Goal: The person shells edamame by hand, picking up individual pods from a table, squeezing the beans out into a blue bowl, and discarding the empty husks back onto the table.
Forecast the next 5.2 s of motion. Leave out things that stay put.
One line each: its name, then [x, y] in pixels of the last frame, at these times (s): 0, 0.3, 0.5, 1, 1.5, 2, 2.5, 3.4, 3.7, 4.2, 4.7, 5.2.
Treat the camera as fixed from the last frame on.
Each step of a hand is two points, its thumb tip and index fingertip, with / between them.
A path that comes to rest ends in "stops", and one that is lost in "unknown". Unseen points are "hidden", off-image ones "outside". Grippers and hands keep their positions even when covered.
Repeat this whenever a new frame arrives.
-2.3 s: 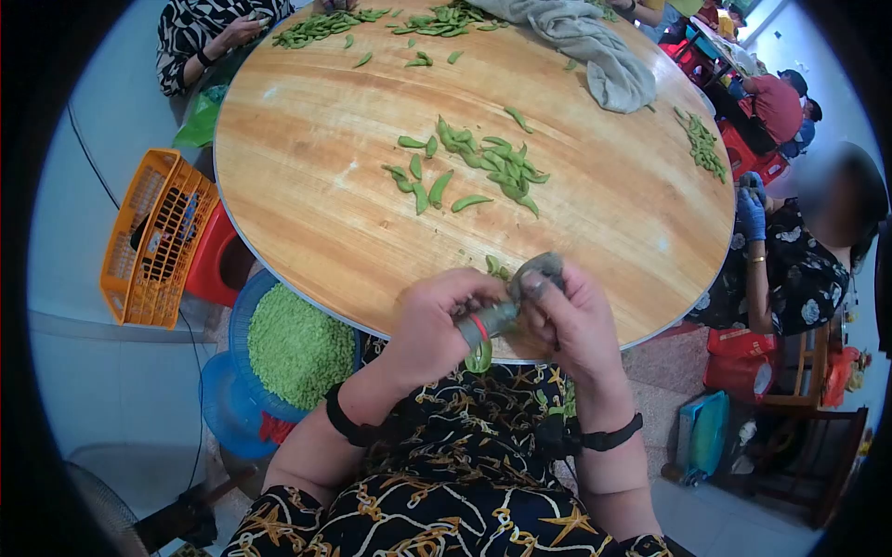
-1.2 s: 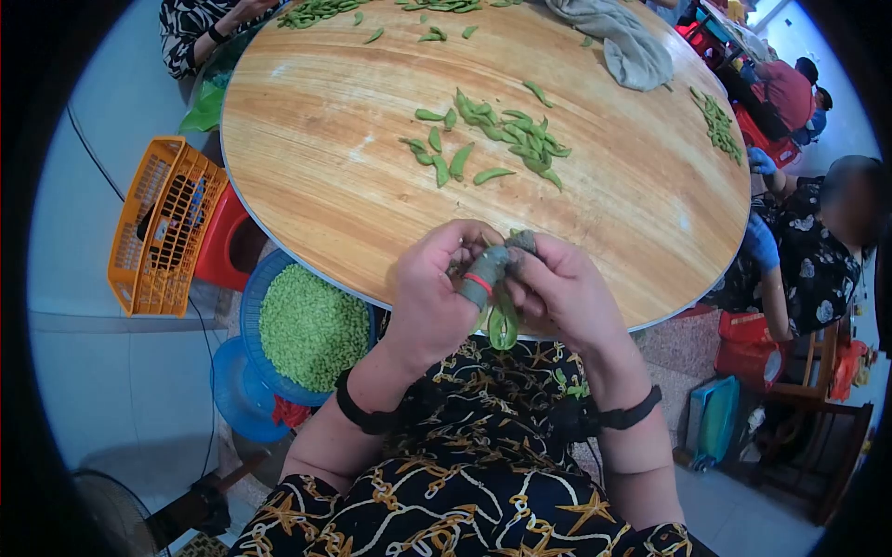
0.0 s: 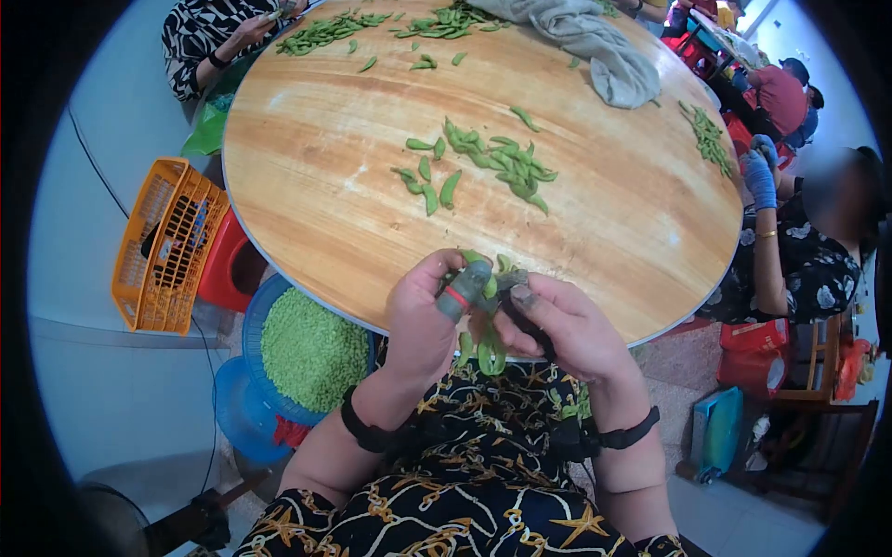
small dark shelling blade: [521, 317] [530, 322] [528, 327] [533, 299] [539, 283] [540, 278] [557, 159] [570, 229] [573, 254] [550, 283] [532, 322] [525, 322]
handful of shelled beans: hidden hidden hidden [469, 291] [470, 295] hidden hidden [460, 316] hidden hidden hidden hidden
green edamame pod: [481, 267] [486, 271] [497, 296] [492, 286] [505, 291] [515, 292] [488, 281] hidden hidden hidden hidden hidden
left hand: [475, 270]/[474, 266] [483, 278]/[475, 273] [493, 293]/[491, 288] [501, 305]/[497, 282] [489, 298]/[486, 261] [488, 316]/[521, 276] [455, 290]/[475, 277] [490, 328]/[503, 307] [495, 322]/[518, 312] [518, 291]/[533, 266] [491, 280]/[497, 268] [486, 276]/[497, 272]
right hand: [516, 292]/[504, 323] [523, 296]/[512, 324] [517, 304]/[508, 326] [525, 297]/[524, 310] [513, 286]/[517, 297] [518, 275]/[518, 294] [543, 170]/[543, 173] [544, 255]/[559, 248] [559, 258]/[577, 256] [539, 293]/[555, 287] [531, 285]/[513, 322] [516, 285]/[500, 297]

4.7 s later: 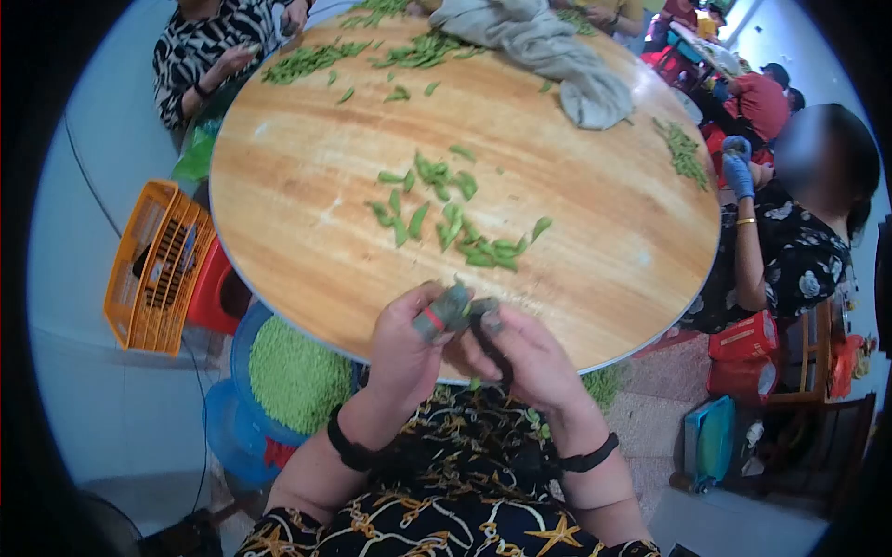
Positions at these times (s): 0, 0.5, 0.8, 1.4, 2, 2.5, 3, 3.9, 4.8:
small dark shelling blade: [489, 347] [483, 347] [483, 351] [512, 317] [534, 289] [509, 307] [491, 355] hidden [490, 350]
handful of shelled beans: hidden hidden hidden hidden [436, 310] hidden hidden [446, 326] [425, 314]
green edamame pod: [461, 292] [460, 297] [459, 310] [470, 300] hidden hidden hidden hidden hidden
green edamame pod: hidden [472, 263] [472, 263] [472, 263] [472, 263] [475, 296] [469, 333] [473, 335] hidden
green edamame pod: hidden hidden hidden hidden hidden [470, 260] [470, 260] [467, 266] [455, 318]
left hand: [453, 307]/[458, 296] [445, 304]/[457, 300] [433, 306]/[451, 302] [449, 308]/[465, 293] [464, 311]/[471, 284] [467, 309]/[474, 287] [463, 316]/[469, 310] [466, 333]/[481, 315] [453, 307]/[455, 304]
right hand: [487, 312]/[471, 347] [474, 312]/[459, 324] [473, 319]/[459, 333] [482, 307]/[475, 326] [509, 289]/[527, 301] [484, 308]/[486, 307] [484, 325]/[473, 343] [492, 264]/[494, 254] [482, 319]/[469, 342]

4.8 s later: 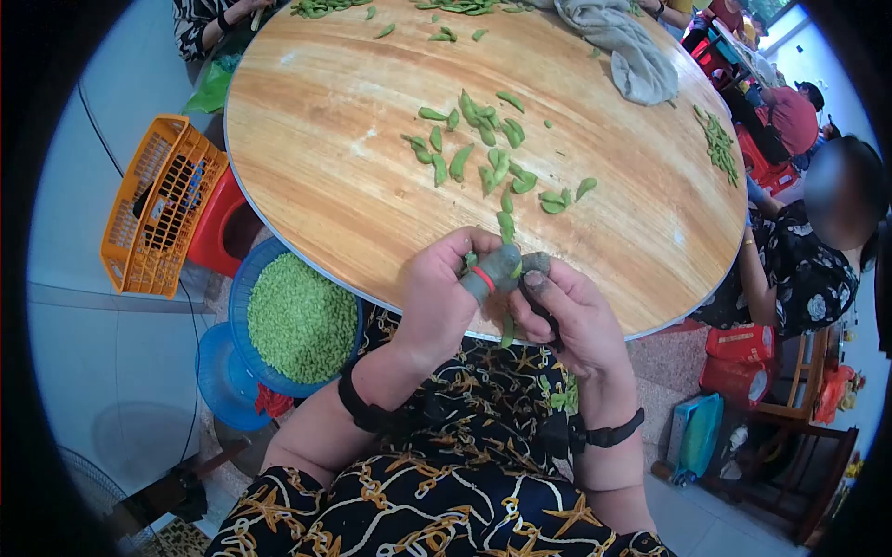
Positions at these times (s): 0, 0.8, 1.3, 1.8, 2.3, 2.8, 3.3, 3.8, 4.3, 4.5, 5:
small dark shelling blade: [539, 306] [582, 220] [598, 186] [558, 287] [547, 314] [551, 248] [541, 249] [537, 310] [543, 280] [537, 261] [525, 219]
handful of shelled beans: [470, 260] [476, 265] [483, 266] [491, 268] [481, 268] [475, 266] [469, 264] [462, 262] [478, 262] [466, 245] [445, 227]
green edamame pod: [514, 266] [508, 246] [542, 281] hidden hidden hidden hidden hidden hidden hidden hidden
green edamame pod: [585, 187] [585, 187] [584, 183] [534, 281] [526, 281] [469, 419] hidden hidden hidden hidden hidden
green edamame pod: [506, 226] [506, 226] [506, 226] [506, 226] [506, 226] [506, 226] [508, 245] [511, 267] [509, 257] [514, 240] hidden
left hand: [503, 255]/[504, 252] [513, 268]/[506, 250] [520, 296]/[538, 281] [523, 275]/[522, 266] [517, 272]/[510, 267] [443, 222]/[455, 204] [494, 264]/[504, 239] [496, 264]/[503, 254] [520, 272]/[513, 264] [499, 251]/[503, 234] [477, 227]/[485, 206]
right hand: [535, 272]/[518, 295] [528, 261]/[517, 280] [592, 196]/[601, 187] [531, 283]/[532, 286] [545, 284]/[524, 306] [514, 260]/[523, 255] [517, 252]/[518, 267] [537, 280]/[518, 302] [524, 269]/[511, 285] [526, 246]/[516, 261] [503, 215]/[513, 212]

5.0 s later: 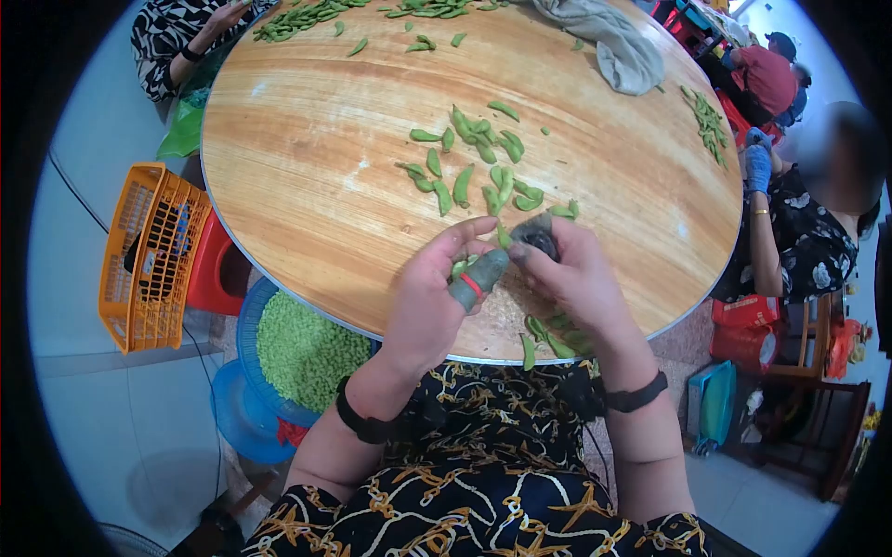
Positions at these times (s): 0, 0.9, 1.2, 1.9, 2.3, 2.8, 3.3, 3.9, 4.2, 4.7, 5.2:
small dark shelling blade: [539, 244] [528, 312] [554, 280] [597, 225] [589, 318] hidden hidden hidden [604, 289] [580, 307] [572, 329]
handful of shelled beans: [461, 266] [479, 278] [485, 282] [512, 280] [518, 287] [527, 296] [531, 294] [527, 311] [520, 294] [511, 307] hidden
green edamame pod: [505, 237] [498, 284] [522, 304] [568, 304] hidden hidden hidden hidden hidden hidden hidden
green edamame pod: [560, 212] [560, 212] [560, 212] [568, 220] [560, 286] [544, 305] [563, 319] hidden hidden hidden hidden
green edamame pod: [563, 225] [563, 225] [563, 225] [563, 225] [563, 225] [563, 225] [563, 225] [560, 255] [558, 272] [536, 288] [524, 264]
left hand: [495, 263]/[499, 237] [483, 272]/[488, 260] [519, 284]/[518, 270] [548, 284]/[552, 258] [547, 275]/[542, 264] [570, 293]/[553, 294] [563, 299]/[553, 288] [555, 320]/[568, 303] [549, 288]/[547, 252] [536, 289]/[549, 276] [528, 277]/[528, 270]
right hand: [518, 243]/[526, 237] [515, 276]/[499, 290] [534, 286]/[525, 296] [586, 227]/[582, 224] [581, 297]/[572, 320] [581, 294]/[572, 318] [580, 298]/[571, 314] [569, 233]/[582, 230] [584, 246]/[575, 258] [568, 272]/[566, 290] [567, 294]/[554, 327]

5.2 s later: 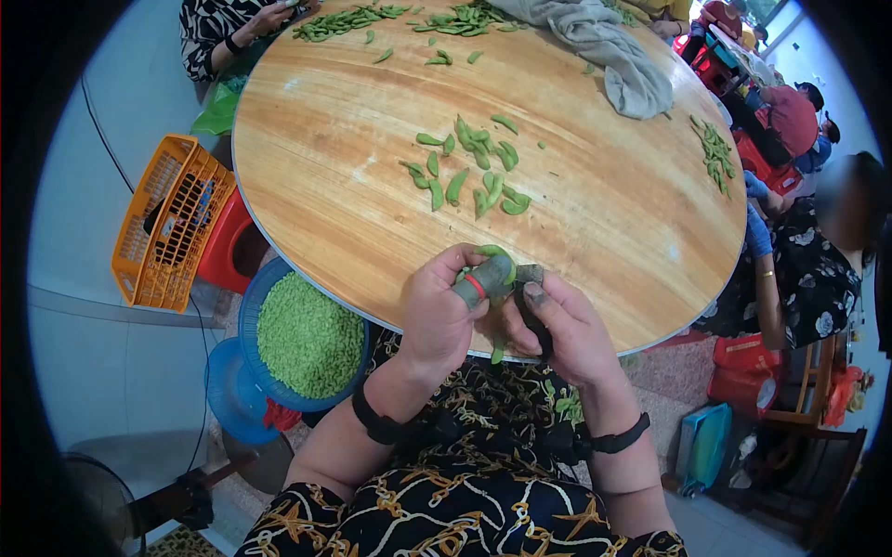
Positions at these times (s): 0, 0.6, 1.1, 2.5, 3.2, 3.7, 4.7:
small dark shelling blade: [532, 319] [550, 330] hidden hidden [558, 294] [551, 314] [549, 340]
handful of shelled beans: hidden hidden [497, 280] [476, 281] [485, 307] [482, 305] [474, 302]
green edamame pod: [498, 258] [521, 289] [524, 267] [521, 298] hidden hidden hidden
green edamame pod: [513, 206] [513, 206] [513, 206] [513, 206] [513, 206] [513, 206] [525, 302]
left hand: [495, 265]/[496, 259] [520, 295]/[527, 282] [523, 289]/[524, 275] [509, 285]/[513, 266] [521, 311]/[515, 267] [471, 278]/[470, 267] [515, 300]/[514, 289]
right hand: [530, 284]/[515, 315] [543, 296]/[530, 314] [548, 287]/[542, 301] [529, 295]/[522, 306] [537, 300]/[532, 297] [520, 322]/[538, 337] [549, 304]/[531, 329]

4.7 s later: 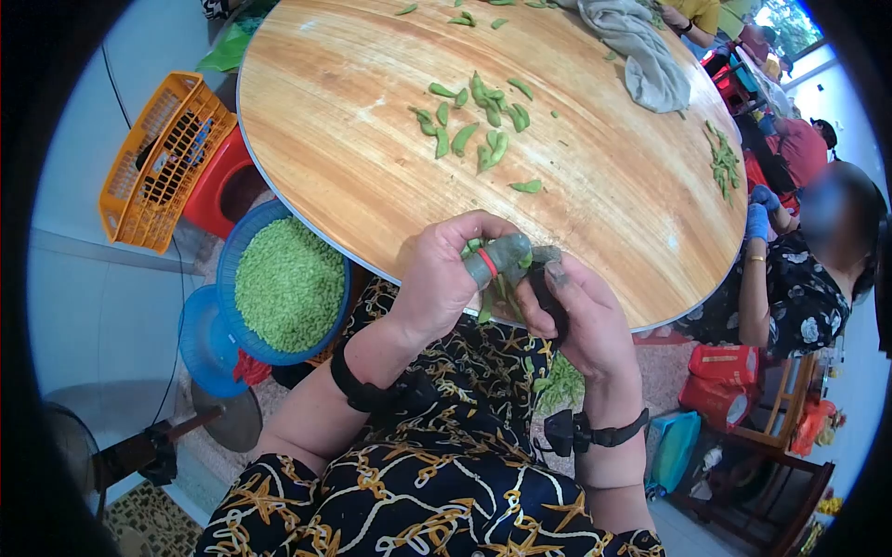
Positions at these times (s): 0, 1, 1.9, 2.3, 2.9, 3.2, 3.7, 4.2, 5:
small dark shelling blade: [546, 299] hidden [549, 248] [545, 294] [571, 229] [561, 235] [542, 246] [528, 258] [539, 231]
handful of shelled beans: [471, 249] [484, 249] [464, 236] [478, 250] [462, 270] [458, 239] [457, 221] [455, 203] [474, 211]
green edamame pod: [524, 259] [509, 247] hidden hidden hidden hidden hidden hidden hidden
green edamame pod: [527, 187] [527, 187] [517, 250] [519, 256] [530, 266] hidden hidden hidden hidden
green edamame pod: [499, 148] [499, 148] [499, 148] [499, 148] [499, 148] [494, 149] [501, 193] [500, 205] [511, 195]
left hand: [516, 252]/[515, 242] [524, 259]/[518, 241] [504, 238]/[508, 222] [516, 254]/[517, 245] [505, 282]/[501, 273] [500, 242]/[512, 232] [494, 195]/[504, 186] [491, 205]/[492, 194] [504, 230]/[513, 199]
right hand: [551, 260]/[528, 285] [539, 259]/[524, 263] [527, 245]/[523, 264] [539, 262]/[526, 286] [547, 243]/[539, 244] [523, 154]/[520, 144] [531, 212]/[519, 241] [521, 231]/[504, 250] [522, 229]/[516, 249]

